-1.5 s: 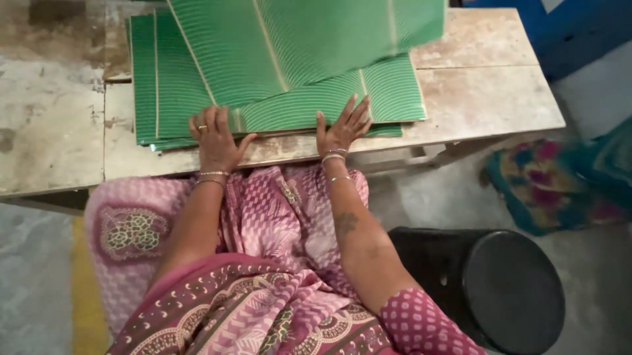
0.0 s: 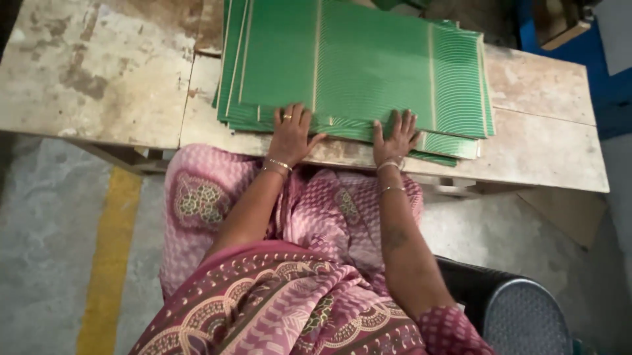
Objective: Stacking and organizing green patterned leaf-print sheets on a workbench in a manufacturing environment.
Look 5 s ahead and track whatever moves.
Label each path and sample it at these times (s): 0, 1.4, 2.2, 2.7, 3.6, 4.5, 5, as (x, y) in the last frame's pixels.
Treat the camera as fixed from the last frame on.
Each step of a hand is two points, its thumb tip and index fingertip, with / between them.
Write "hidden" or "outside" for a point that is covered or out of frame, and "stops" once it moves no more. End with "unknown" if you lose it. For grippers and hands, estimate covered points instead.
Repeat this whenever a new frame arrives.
stack of green leaf-print sheets: (355, 79) (355, 79) (363, 80) (347, 97) (328, 98) (367, 76) (369, 81)
green leaf-print sheet: hidden outside (365, 66) hidden hidden hidden hidden
left hand: (327, 136)/(310, 108) (329, 141)/(309, 107) (251, 61)/(211, 53) (232, 72)/(203, 83) (223, 79)/(204, 72) (224, 63)/(189, 11) (242, 67)/(212, 18)
right hand: (376, 122)/(397, 109) (377, 14)/outside (447, 97)/(461, 85) (473, 114)/(473, 130) (470, 116)/(465, 141) (568, 125)/(566, 93) (575, 140)/(569, 104)

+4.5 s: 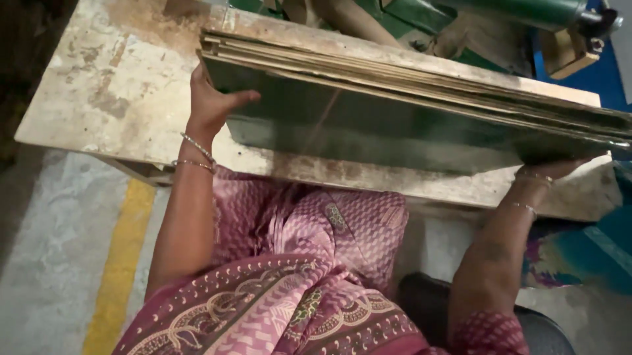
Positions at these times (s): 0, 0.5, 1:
left hand: (258, 95)/(230, 49) (275, 99)/(251, 55) (278, 92)/(260, 56)
right hand: (604, 157)/(600, 124) (612, 172)/(604, 135) outside

